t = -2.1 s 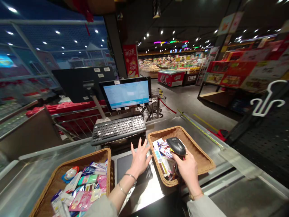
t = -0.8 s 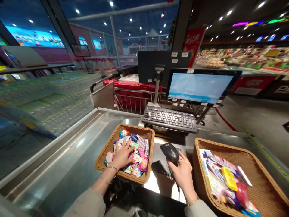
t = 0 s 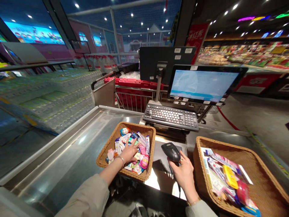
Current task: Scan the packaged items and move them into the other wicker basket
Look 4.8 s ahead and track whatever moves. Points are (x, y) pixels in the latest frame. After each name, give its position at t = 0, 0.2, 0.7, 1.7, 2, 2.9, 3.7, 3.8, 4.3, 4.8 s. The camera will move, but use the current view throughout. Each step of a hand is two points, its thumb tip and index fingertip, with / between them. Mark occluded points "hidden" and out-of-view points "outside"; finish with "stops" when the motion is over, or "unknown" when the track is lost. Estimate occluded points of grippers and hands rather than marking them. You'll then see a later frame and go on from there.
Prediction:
black handheld barcode scanner: (171, 152) (171, 152) (167, 152) (171, 155) (171, 154) (186, 154) (228, 169) (229, 169) hidden hidden
small cream and pale pink packet: (137, 156) (134, 154) (141, 142) (161, 142) (162, 141) (171, 142) (198, 152) (199, 153) (217, 165) (221, 182)
left hand: (138, 160)/(137, 155) (135, 158)/(135, 153) (139, 145)/(139, 139) (158, 145)/(158, 138) (160, 145)/(160, 138) (169, 145)/(169, 137) (197, 156)/(198, 147) (198, 156)/(199, 147) (217, 167)/(218, 159) (224, 175)/(233, 164)
right hand: (170, 159)/(170, 158) (170, 159)/(171, 157) (167, 160)/(166, 156) (172, 164)/(170, 160) (173, 163)/(171, 159) (186, 163)/(185, 158) (226, 176)/(227, 173) (228, 177)/(229, 174) unknown

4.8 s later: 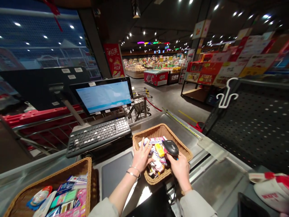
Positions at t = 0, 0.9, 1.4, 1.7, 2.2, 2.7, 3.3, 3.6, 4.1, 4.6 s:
black handheld barcode scanner: hidden (130, 156) (107, 170) (104, 174) (104, 175) (104, 175) (100, 180) (100, 180) (100, 179) (105, 174)
small cream and pale pink packet: (156, 163) (159, 170) stops
flat bright pink packet: (70, 211) (70, 211) (70, 211) (70, 211) outside (60, 210) (79, 185) (82, 184) (82, 182) (86, 178)
left hand: (153, 157)/(153, 145) (105, 178)/(97, 163) outside/(66, 197) outside/(66, 208) outside/(66, 213) outside/(57, 204) (79, 194)/(73, 182) (81, 193)/(75, 180) (81, 191)/(76, 179) (84, 188)/(78, 175)

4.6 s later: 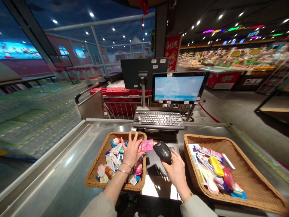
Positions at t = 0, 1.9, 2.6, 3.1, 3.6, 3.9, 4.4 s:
black handheld barcode scanner: (163, 151) (213, 158) hidden hidden (208, 151) (188, 147) (173, 148)
flat bright pink packet: (146, 145) (186, 150) (205, 163) (211, 171) stops
left hand: (144, 152)/(142, 141) (181, 153)/(184, 141) (198, 161)/(207, 151) (205, 164)/(212, 151) (180, 153)/(182, 141) (163, 152)/(164, 140) (134, 155)/(134, 145)
right hand: (164, 160)/(163, 154) (211, 164)/(213, 162) unknown

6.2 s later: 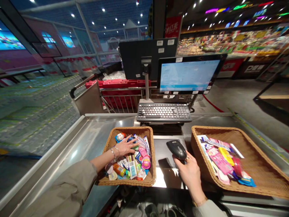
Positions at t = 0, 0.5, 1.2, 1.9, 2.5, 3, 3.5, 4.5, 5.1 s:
black handheld barcode scanner: (177, 149) (174, 148) (177, 146) (179, 148) (180, 151) (180, 151) (183, 150) (217, 151) (242, 154)
long yellow, white and blue pack: (132, 166) (132, 150) (152, 138) (165, 136) (167, 137) (168, 137) (169, 137) (192, 137) (206, 148)
left hand: (130, 157)/(133, 154) (127, 151)/(126, 145) (145, 141)/(143, 137) (158, 138)/(156, 134) (158, 139)/(157, 135) (159, 140)/(159, 136) (161, 139)/(161, 135) (183, 140)/(183, 133) (198, 144)/(200, 138)
right hand: (175, 156)/(177, 156) (173, 155)/(174, 154) (178, 156)/(177, 153) (181, 157)/(178, 152) (181, 160)/(179, 154) (183, 161)/(180, 155) (184, 160)/(182, 153) (217, 158)/(218, 153) (240, 161)/(241, 159)

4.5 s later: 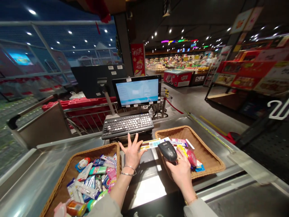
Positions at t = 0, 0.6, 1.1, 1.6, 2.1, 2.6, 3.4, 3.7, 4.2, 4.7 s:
black handheld barcode scanner: (168, 151) (184, 149) (193, 150) (193, 150) (172, 146) (149, 150) (138, 155) stops
long yellow, white and blue pack: (151, 144) (164, 151) (174, 150) (172, 143) stops
left hand: (144, 149)/(143, 142) (157, 150)/(158, 143) (168, 147)/(169, 140) (166, 143)/(165, 135) (150, 147)/(145, 137) (121, 161)/(116, 151) (114, 185)/(114, 175) (118, 195)/(115, 178) (113, 190)/(112, 188) (108, 182)/(109, 183)
right hand: (167, 158)/(169, 153) (183, 155)/(185, 153) (191, 156)/(192, 154) (191, 156)/(193, 154) (171, 152)/(173, 150) (148, 158)/(150, 155) (137, 163)/(140, 162) stops

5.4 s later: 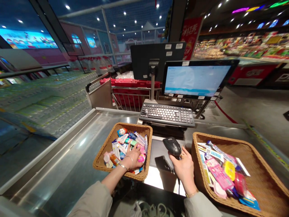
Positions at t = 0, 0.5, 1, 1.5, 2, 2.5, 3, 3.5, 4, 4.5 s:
black handheld barcode scanner: (172, 146) (171, 147) (171, 147) (172, 147) (171, 147) (174, 148) (173, 148) (175, 148) (176, 148) (179, 152)
pink and white candy egg: (141, 159) (136, 147) (135, 152) (135, 157) (135, 154) (135, 150) (136, 149) (142, 140) (152, 137) (159, 136)
left hand: (143, 164)/(142, 158) (136, 149)/(136, 148) (133, 152)/(132, 153) (136, 154)/(132, 153) (137, 157)/(133, 151) (136, 153)/(134, 148) (135, 154)/(134, 149) (142, 144)/(140, 138) (152, 141)/(149, 135) (157, 141)/(155, 136)
right hand: (170, 153)/(172, 153) (169, 154)/(170, 153) (170, 155)/(171, 154) (169, 154)/(171, 154) (170, 154)/(172, 153) (172, 156)/(174, 154) (172, 156)/(173, 155) (174, 156)/(175, 153) (177, 158)/(177, 152) (180, 162)/(179, 156)

